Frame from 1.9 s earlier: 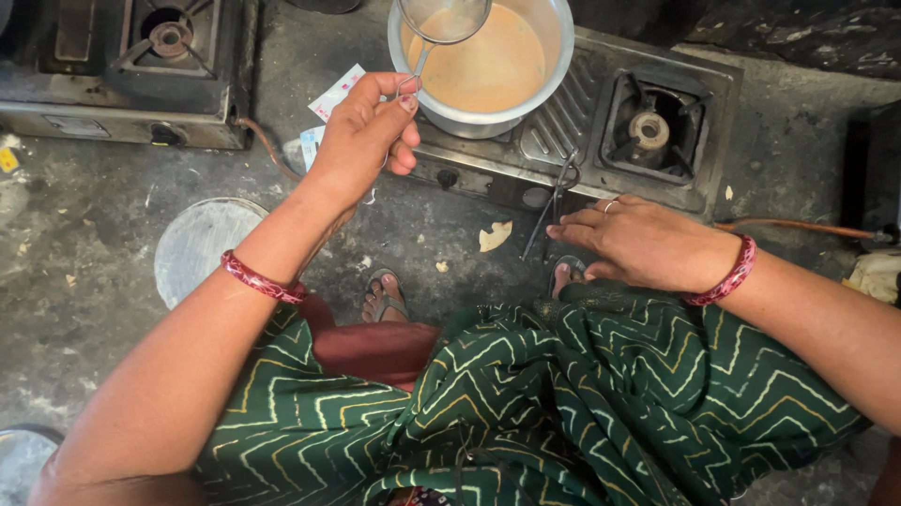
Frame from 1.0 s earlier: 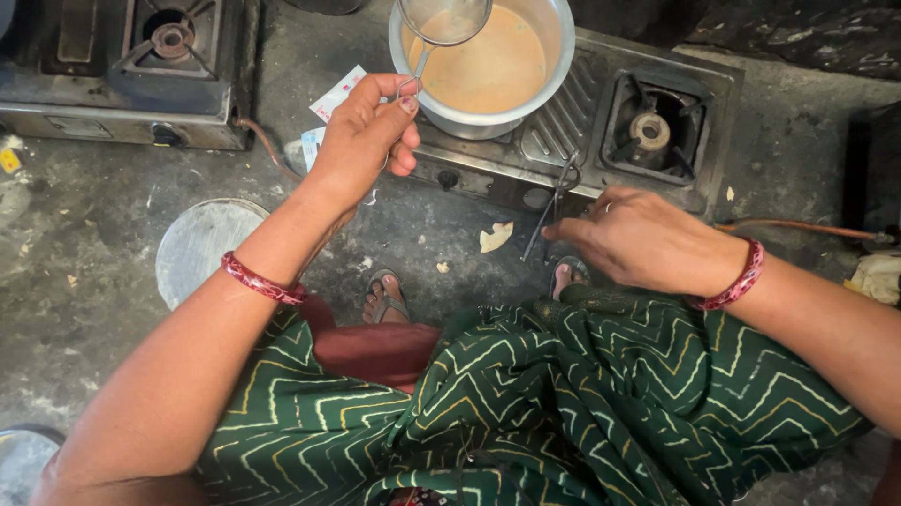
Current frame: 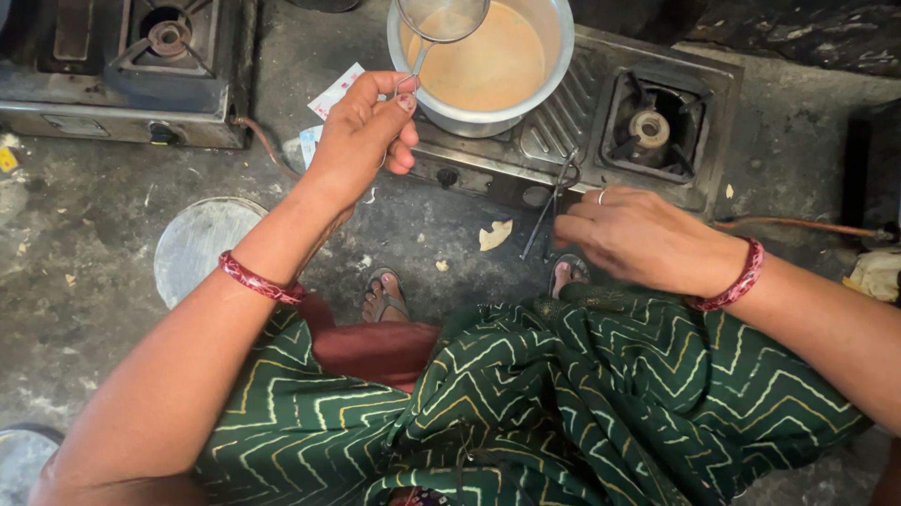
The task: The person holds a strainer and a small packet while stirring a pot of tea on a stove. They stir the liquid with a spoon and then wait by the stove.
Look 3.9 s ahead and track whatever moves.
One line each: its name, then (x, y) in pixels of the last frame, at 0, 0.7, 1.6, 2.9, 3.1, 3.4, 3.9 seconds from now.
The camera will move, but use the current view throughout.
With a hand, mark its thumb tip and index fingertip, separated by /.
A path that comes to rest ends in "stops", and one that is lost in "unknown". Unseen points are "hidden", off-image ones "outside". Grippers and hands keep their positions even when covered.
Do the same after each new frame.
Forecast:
right hand: (584, 248)/(565, 240) (584, 250)/(548, 238) (600, 250)/(526, 230) (601, 236)/(535, 226) (604, 240)/(534, 227) (608, 234)/(533, 223) (597, 241)/(535, 231)

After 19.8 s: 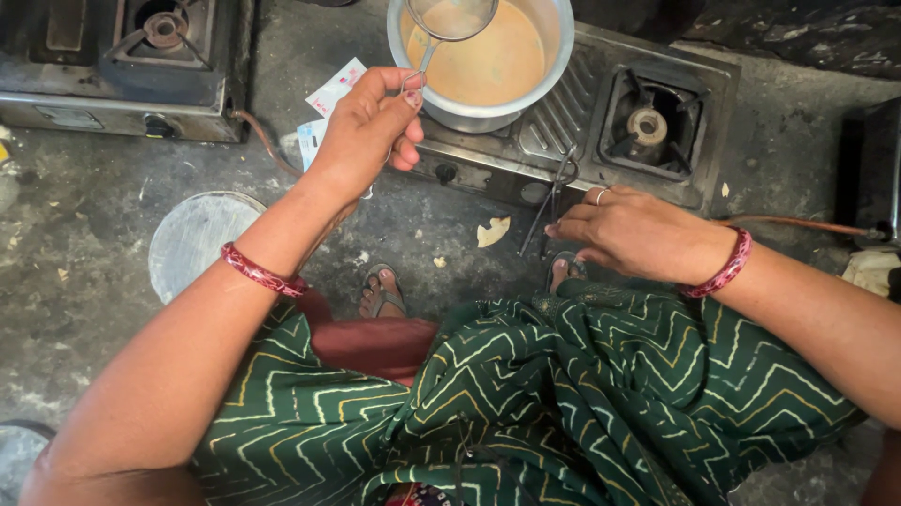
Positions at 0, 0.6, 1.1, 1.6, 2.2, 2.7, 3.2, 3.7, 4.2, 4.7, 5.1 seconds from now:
small metal tea strainer: (452, 14) (451, 14) (452, 13) (452, 13) (438, 12) (454, 2) (434, 41) (464, 92) (409, 65) (500, 53) (416, 48)
left hand: (415, 98)/(422, 84) (414, 98)/(421, 83) (415, 95)/(421, 82) (414, 97)/(420, 82) (401, 95)/(405, 74) (406, 73)/(414, 60) (377, 34)/(384, 38) (435, 78)/(434, 77) (375, 54)/(376, 52) (472, 36)/(468, 37) (388, 38)/(387, 30)
right hand: (587, 261)/(546, 229) (587, 262)/(545, 229) (587, 263)/(547, 228) (586, 263)/(546, 228) (587, 263)/(547, 229) (589, 259)/(551, 223) (534, 352)/(496, 320) (548, 318)/(520, 296) (544, 314)/(519, 289) (555, 304)/(521, 286) (556, 305)/(521, 284)

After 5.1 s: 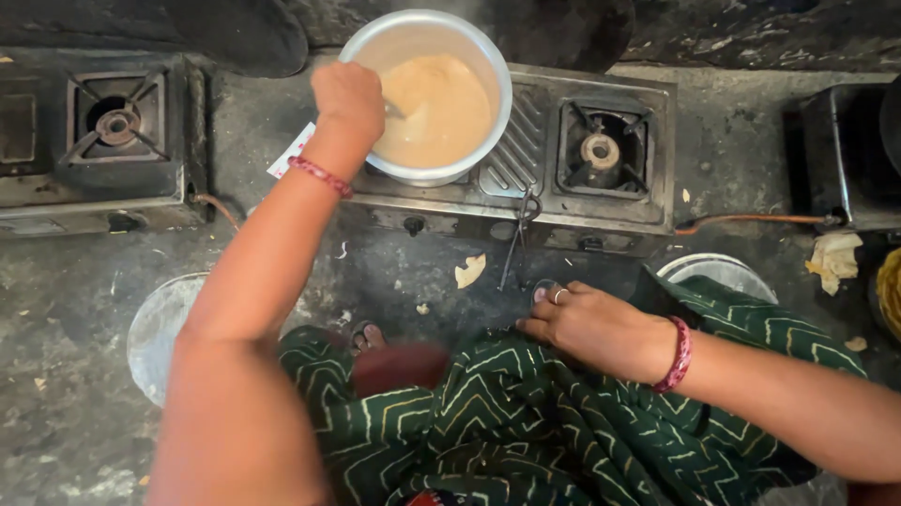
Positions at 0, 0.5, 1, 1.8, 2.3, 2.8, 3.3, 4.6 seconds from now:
small metal tea strainer: (394, 111) (468, 95) (410, 144) (384, 129) (390, 134) (366, 128) (322, 105) (312, 106)
left hand: (367, 106)/(365, 99) (436, 87)/(437, 83) (372, 119)/(370, 115) (323, 139)/(334, 124) (322, 137)/(333, 126) (329, 188)/(337, 172) (318, 174)/(308, 149) (313, 172)/(313, 143)
right hand: (563, 338)/(526, 322) (565, 342)/(526, 324) (563, 341)/(523, 326) (557, 348)/(520, 332) (558, 344)/(522, 330) (537, 348)/(509, 326) (536, 345)/(510, 337) (552, 352)/(523, 345)

